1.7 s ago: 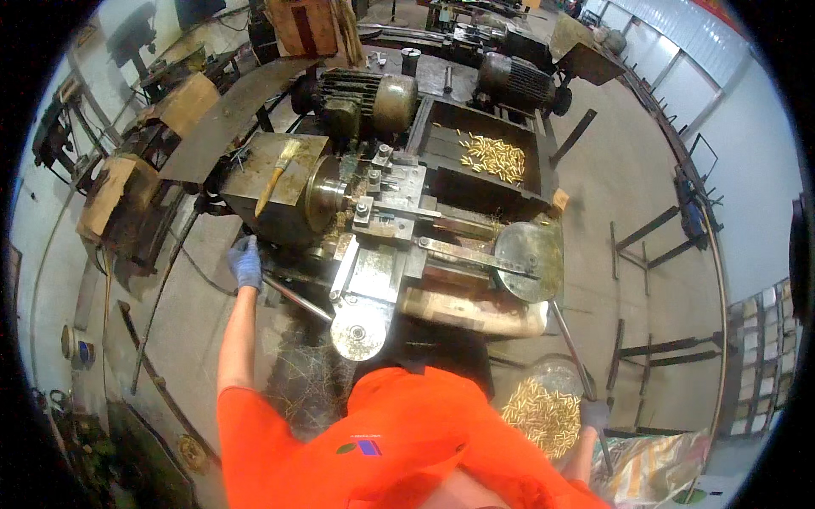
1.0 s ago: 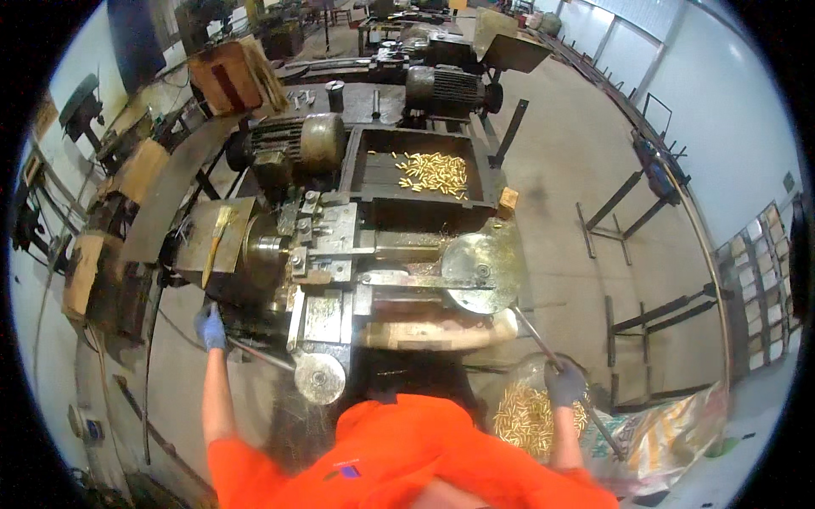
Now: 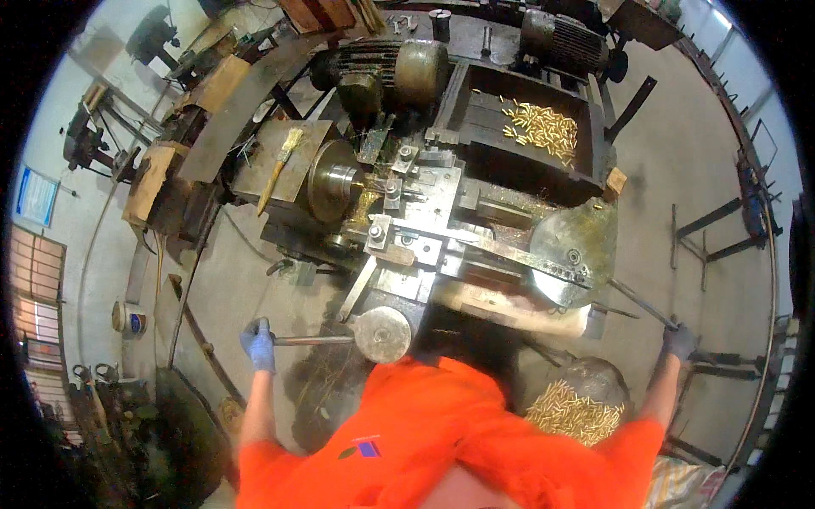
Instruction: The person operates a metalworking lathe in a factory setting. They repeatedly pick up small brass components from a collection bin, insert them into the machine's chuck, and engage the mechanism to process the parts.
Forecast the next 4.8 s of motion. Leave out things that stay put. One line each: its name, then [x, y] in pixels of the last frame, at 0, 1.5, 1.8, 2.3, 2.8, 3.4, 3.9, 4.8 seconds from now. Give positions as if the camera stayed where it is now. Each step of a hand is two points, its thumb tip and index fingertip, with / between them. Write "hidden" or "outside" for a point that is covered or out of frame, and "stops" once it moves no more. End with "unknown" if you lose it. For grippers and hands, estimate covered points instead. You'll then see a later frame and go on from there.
short steel lever with black grip: [306, 340] [296, 336] [296, 332] [317, 322] [318, 325] [322, 326] stops
long steel feed lever on disc: [670, 326] [638, 368] [637, 366] [646, 375] stops
steel lathe tool slide: [414, 223] [401, 218] [402, 209] [418, 199] [422, 201] [425, 200] stops
left hand: [264, 318]/[266, 321] [265, 306]/[269, 308] [258, 314]/[260, 318] [301, 301]/[300, 299] [306, 301]/[306, 300] stops
right hand: [672, 323]/[679, 330] [648, 383]/[652, 390] [643, 382]/[647, 387] [647, 387]/[651, 391] [648, 386]/[654, 392] [647, 386]/[654, 393] [648, 389]/[655, 395] [645, 394]/[649, 399]

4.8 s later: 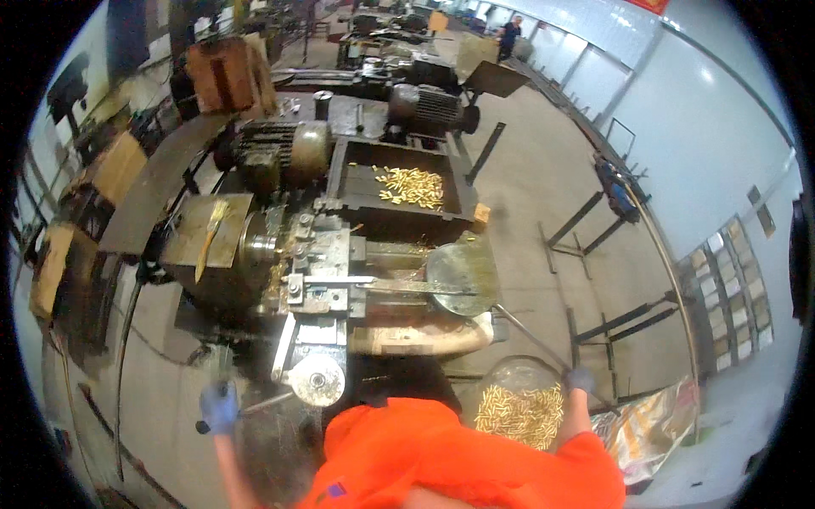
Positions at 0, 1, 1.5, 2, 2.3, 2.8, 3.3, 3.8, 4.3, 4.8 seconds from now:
short steel lever with black grip: [252, 408] [254, 409] [252, 408] [251, 408] [250, 408] [248, 408] [252, 408] [254, 423] [280, 444] [279, 451]
long steel feed lever on disc: [560, 360] [557, 363] [553, 367] [554, 372] [552, 375] [542, 373] [552, 280] [544, 266] [555, 291] [552, 307]
steel lathe tool slide: [323, 271] [333, 276] [332, 274] [332, 273] [332, 273] [321, 274] [328, 277] [323, 283] [322, 297] [318, 300]
left hand: [231, 383]/[227, 382] [232, 380]/[227, 378] [229, 380]/[224, 378] [228, 378]/[224, 376] [229, 379]/[223, 378] [226, 380]/[223, 379] [235, 381]/[232, 383] [225, 416]/[225, 424] [253, 450]/[261, 463] [257, 460]/[262, 468]
right hand: [567, 374]/[573, 376] [565, 381]/[575, 384] [562, 385]/[573, 387] [559, 390]/[571, 394] [556, 396]/[568, 400] [531, 373]/[544, 369] [532, 277]/[540, 274] [524, 263]/[532, 267] [533, 280]/[541, 289] [534, 293]/[542, 305]

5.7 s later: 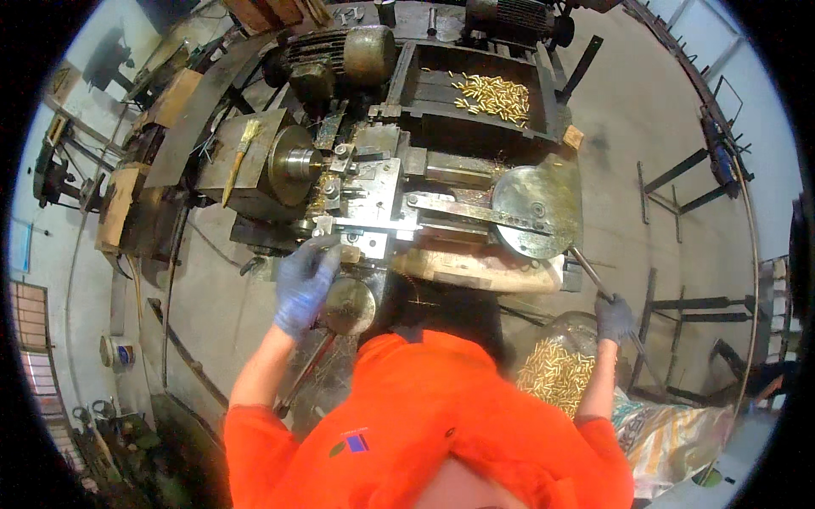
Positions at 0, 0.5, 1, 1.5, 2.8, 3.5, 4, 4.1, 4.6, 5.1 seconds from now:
short steel lever with black grip: [307, 372] [307, 372] [307, 372] [318, 357] [322, 352] [306, 360] [310, 370] [298, 354] [286, 274] [277, 270]
long steel feed lever on disc: [620, 316] [610, 326] [603, 332] [609, 328] [596, 345] [586, 317] [611, 179] [610, 185] [593, 283] [542, 316]
steel lathe tool slide: [367, 211] [373, 212] [392, 199] [385, 201] [392, 207] [367, 212] [385, 213] [385, 207] [385, 187] [375, 185]
left hand: [338, 255]/[334, 237] [187, 309]/[196, 314] [280, 349]/[281, 348] [337, 352]/[338, 336] [343, 351]/[340, 340] [323, 358]/[319, 351] [262, 376]/[272, 378] [244, 354]/[253, 354] [249, 226]/[249, 229] [239, 221]/[241, 223]
right hand: [605, 295]/[613, 297] [604, 296]/[613, 299] [614, 307]/[627, 310] [636, 339]/[645, 350] [619, 369]/[627, 377] [585, 287]/[600, 282] [607, 190]/[615, 185] [606, 194]/[611, 190] [600, 271]/[613, 274] [570, 302]/[583, 304]

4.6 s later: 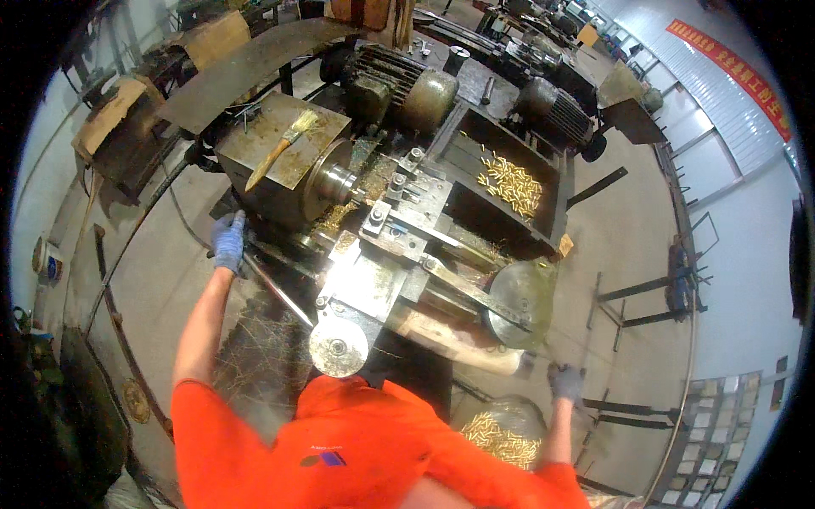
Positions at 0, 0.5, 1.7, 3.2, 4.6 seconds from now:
long steel feed lever on disc: [567, 382] [536, 407] [603, 321] stops
left hand: [241, 214]/[239, 217] [233, 204]/[232, 207] [237, 266]/[234, 267] [188, 256]/[189, 253] [175, 260]/[175, 251]
right hand: [552, 367]/[562, 371] [522, 388]/[532, 392] [537, 368]/[545, 369] [419, 200]/[431, 187] [427, 201]/[444, 192]

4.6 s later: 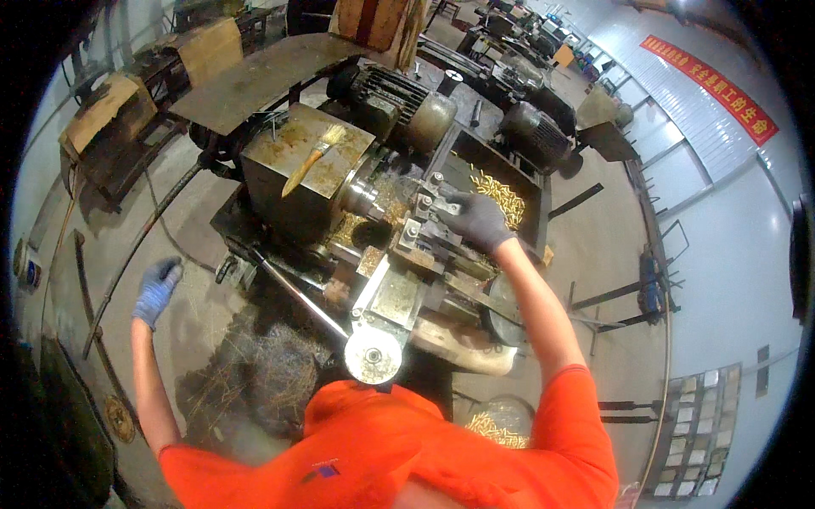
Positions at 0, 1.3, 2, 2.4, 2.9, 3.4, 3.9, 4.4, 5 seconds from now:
wooden-handled paintbrush: [312, 158] [312, 158] [312, 158] [312, 158] [312, 158] [312, 158] [312, 158] [319, 159] [382, 200]
small brass component: hidden hidden [377, 317] [373, 323] [385, 323] [396, 323] hidden hidden hidden
left hand: [176, 269]/[175, 260] [436, 317]/[424, 319] [443, 324]/[444, 334] [421, 327]/[432, 331] [433, 331]/[444, 328] [442, 332]/[453, 330] [332, 255]/[330, 241] [295, 194]/[290, 169] [375, 207]/[374, 196]
right hand: [440, 217]/[451, 209] [437, 345]/[448, 336] [448, 350]/[461, 323] [442, 368]/[451, 342] [440, 363]/[449, 338] [449, 354]/[453, 334] [519, 232]/[532, 223] [464, 340]/[470, 331] [471, 349]/[474, 345]

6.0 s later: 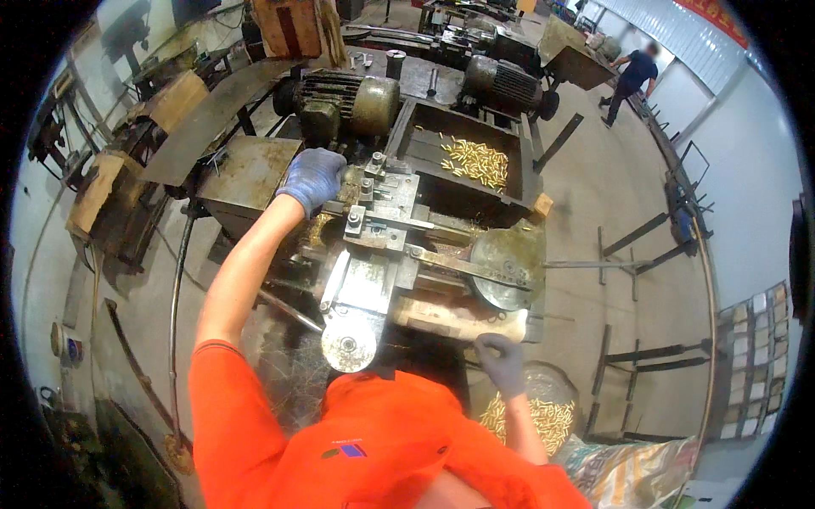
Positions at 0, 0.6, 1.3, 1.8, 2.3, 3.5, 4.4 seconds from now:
wooden-handled paintbrush: [340, 169] [336, 156] [330, 138] [249, 174] hidden hidden [244, 179]
small brass component: hidden hidden hidden hidden hidden [540, 390] [407, 300]
left hand: [343, 170]/[337, 168] [336, 149]/[331, 153] [317, 129]/[314, 125] [230, 211]/[232, 193] [256, 265]/[253, 249] [291, 274]/[290, 271] [408, 294]/[404, 301]
right hand: [478, 345]/[481, 343] [477, 348]/[479, 347] [478, 353]/[480, 350] [490, 354]/[495, 351] [569, 398]/[568, 401] [530, 387]/[540, 387] [406, 326]/[409, 312]

